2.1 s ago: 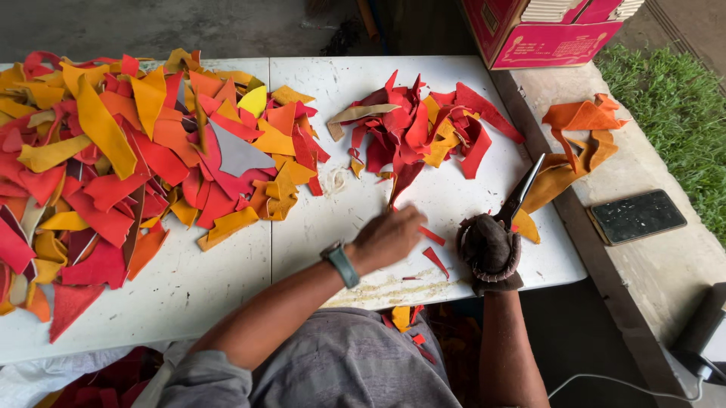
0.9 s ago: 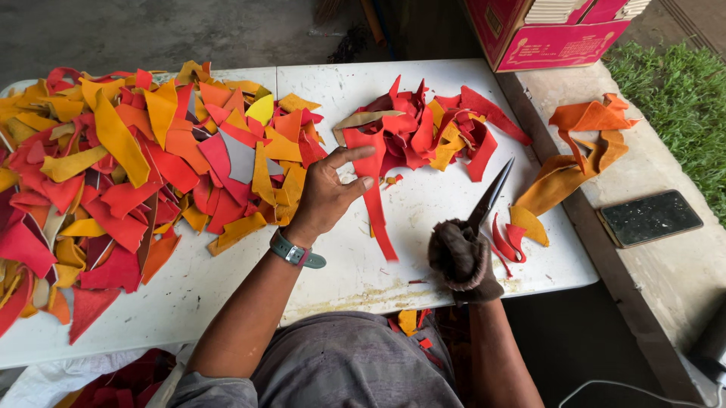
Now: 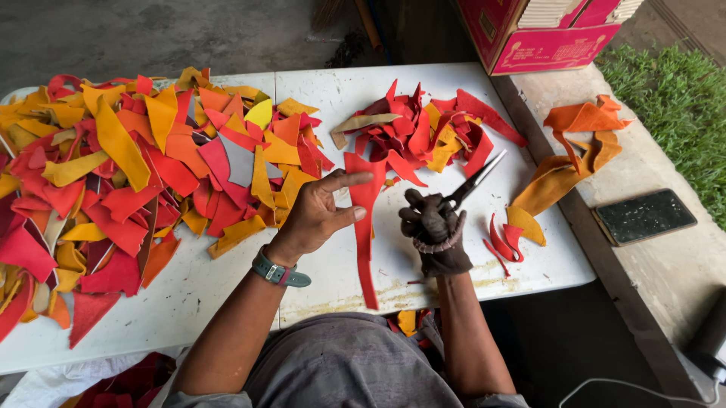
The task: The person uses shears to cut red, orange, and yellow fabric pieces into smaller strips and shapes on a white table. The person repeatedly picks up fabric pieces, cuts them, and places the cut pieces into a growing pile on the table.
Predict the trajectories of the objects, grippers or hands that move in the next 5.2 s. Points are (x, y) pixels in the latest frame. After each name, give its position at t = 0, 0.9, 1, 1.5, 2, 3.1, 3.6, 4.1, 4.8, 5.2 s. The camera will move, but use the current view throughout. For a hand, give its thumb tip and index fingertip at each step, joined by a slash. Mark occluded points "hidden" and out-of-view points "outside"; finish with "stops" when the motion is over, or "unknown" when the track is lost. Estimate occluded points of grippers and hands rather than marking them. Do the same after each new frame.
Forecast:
large metal shears: (462, 193) (489, 146) (492, 140) (401, 207) (366, 217) (364, 220) (366, 221) (378, 201) (384, 192) (389, 192)
long red fabric strip with flared end: (364, 210) (356, 224) (357, 218) (344, 165) (334, 151) (339, 167) (341, 172) (364, 209) (372, 220) (372, 216)
left hand: (363, 215)/(370, 181) (352, 233)/(366, 205) (356, 230)/(370, 201) (349, 180)/(343, 127) (340, 171)/(338, 117) (350, 193)/(347, 134) (350, 178)/(351, 139) (366, 198)/(365, 158) (374, 220)/(373, 173) (375, 203)/(374, 168)
right hand: (433, 197)/(428, 203) (436, 169)/(431, 175) (445, 163)/(439, 168) (384, 227)/(375, 243) (348, 250)/(345, 260) (346, 249)/(352, 258) (348, 247)/(355, 264) (361, 231)/(356, 229) (377, 225)/(364, 240) (375, 224)/(369, 234)

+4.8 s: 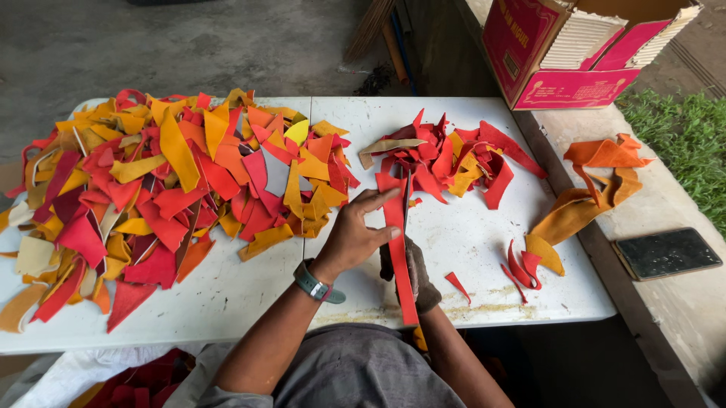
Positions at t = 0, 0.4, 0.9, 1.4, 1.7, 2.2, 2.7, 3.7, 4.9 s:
large metal shears: (406, 210) (411, 210) (442, 213) (414, 217) (385, 228) (386, 229) (389, 227) (444, 217) (485, 216)
long red fabric strip with flared end: (396, 232) (396, 229) (366, 167) (352, 130) (351, 127) (361, 133) (368, 150) (301, 113) (113, 172)
left hand: (397, 234)/(399, 190) (398, 218)/(399, 186) (375, 186)/(376, 154) (365, 177)/(363, 128) (365, 178)/(365, 118) (373, 185)/(377, 128) (377, 191)/(383, 140) (310, 155)/(309, 115) (414, 190)/(413, 187)
right hand: (398, 240)/(385, 254) (396, 239)/(390, 249) (387, 245)/(390, 239) (391, 246)/(387, 252) (371, 260)/(373, 254) (377, 254)/(373, 264) (373, 250)/(374, 256) (421, 243)/(419, 256) (457, 228)/(445, 237)

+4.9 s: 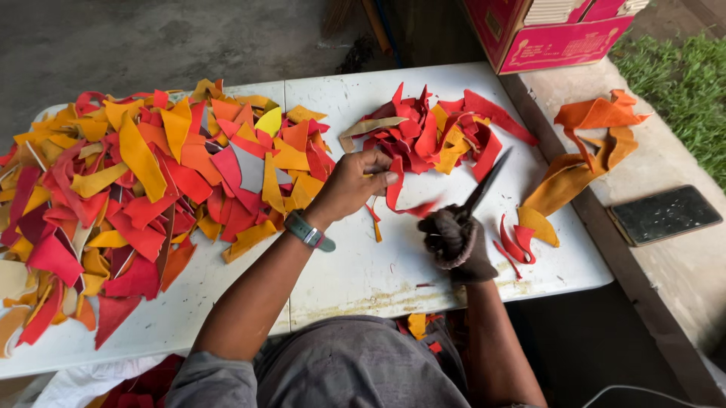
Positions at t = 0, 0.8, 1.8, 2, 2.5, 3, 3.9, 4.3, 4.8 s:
large metal shears: (474, 198) (425, 185) (483, 218) (478, 219) (484, 216) (461, 197) (430, 210) stops
curved red fabric offcut: (395, 193) (370, 193) hidden hidden hidden hidden hidden hidden hidden
tapered red fabric piece: hidden hidden (396, 166) (396, 164) (381, 174) (372, 203) (371, 179) (364, 180) (360, 192)
left hand: (395, 177)/(395, 173) (367, 171)/(366, 168) (406, 202)/(400, 192) (421, 182)/(408, 182) (363, 188)/(355, 184) (353, 174)/(360, 160) (371, 211)/(353, 160) (366, 211)/(346, 164) (359, 196)/(341, 161)
right hand: (444, 213)/(433, 222) (424, 207)/(395, 220) (465, 258)/(459, 258) (459, 254)/(455, 254) (456, 254)/(456, 256) (443, 233)/(428, 227) (388, 240)/(388, 239) (387, 242)/(388, 237) (412, 236)/(405, 238)

